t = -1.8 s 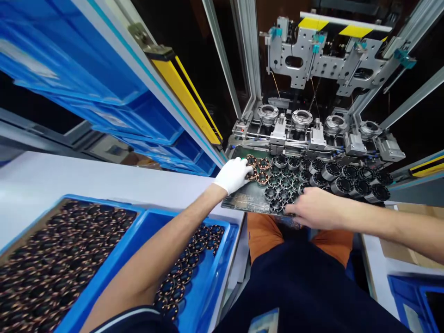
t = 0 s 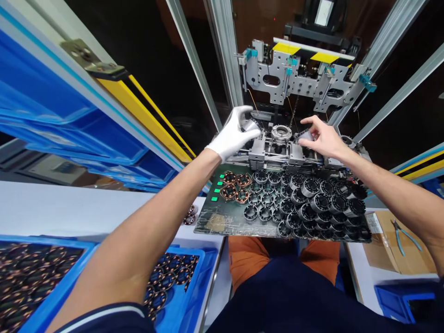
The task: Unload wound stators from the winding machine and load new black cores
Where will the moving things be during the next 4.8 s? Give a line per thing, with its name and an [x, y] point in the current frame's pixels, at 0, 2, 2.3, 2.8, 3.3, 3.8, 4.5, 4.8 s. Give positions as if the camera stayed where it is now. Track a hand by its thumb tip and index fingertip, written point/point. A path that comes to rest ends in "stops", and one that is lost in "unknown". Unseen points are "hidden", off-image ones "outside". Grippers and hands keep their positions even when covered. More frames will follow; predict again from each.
black core with silver shell: [248, 125] [266, 127] [244, 109] [245, 117] [246, 119] [247, 129] stops
black core with silver shell: [305, 137] [303, 123] [285, 118] [283, 124] [282, 125] [278, 132] [283, 132] [283, 132]
black core with silver shell: [250, 213] [250, 213] [250, 213] [250, 213] [250, 213] [250, 213] [249, 216] [239, 203]
black core with silver shell: [266, 215] [266, 215] [266, 215] [266, 215] [266, 215] [266, 215] [266, 215] [279, 212]
left hand: [256, 134]/[251, 113] [273, 144]/[269, 112] [247, 121]/[248, 104] [242, 130]/[248, 117] [243, 131]/[250, 117] [250, 149]/[251, 122] [251, 223]/[252, 217] [246, 213]/[235, 209]
right hand: [300, 143]/[301, 126] [299, 136]/[300, 112] [283, 127]/[282, 112] [282, 135]/[277, 122] [282, 134]/[277, 121] [278, 149]/[276, 126] [265, 217]/[267, 216] [280, 226]/[283, 217]

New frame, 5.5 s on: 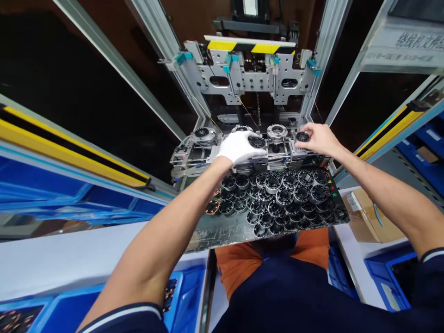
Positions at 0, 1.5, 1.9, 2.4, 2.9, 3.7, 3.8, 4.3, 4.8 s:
black core with silver shell: [255, 142] [265, 155] [268, 175] [276, 173] [284, 161] [274, 118] [275, 122] stops
black core with silver shell: [303, 138] [300, 153] [302, 168] [307, 168] [317, 158] [315, 120] [313, 123] [309, 125] [305, 130]
left hand: [266, 152]/[256, 136] [277, 176]/[258, 142] [277, 196]/[274, 177] [285, 194]/[284, 165] [290, 182]/[293, 144] [275, 130]/[277, 115] [274, 132]/[277, 119] stops
right hand: [296, 146]/[300, 133] [298, 178]/[307, 139] [298, 194]/[299, 154] [305, 191]/[306, 150] [317, 185]/[317, 145] [312, 129]/[310, 115] [311, 132]/[307, 118] [312, 130]/[304, 120] [306, 148]/[305, 125]

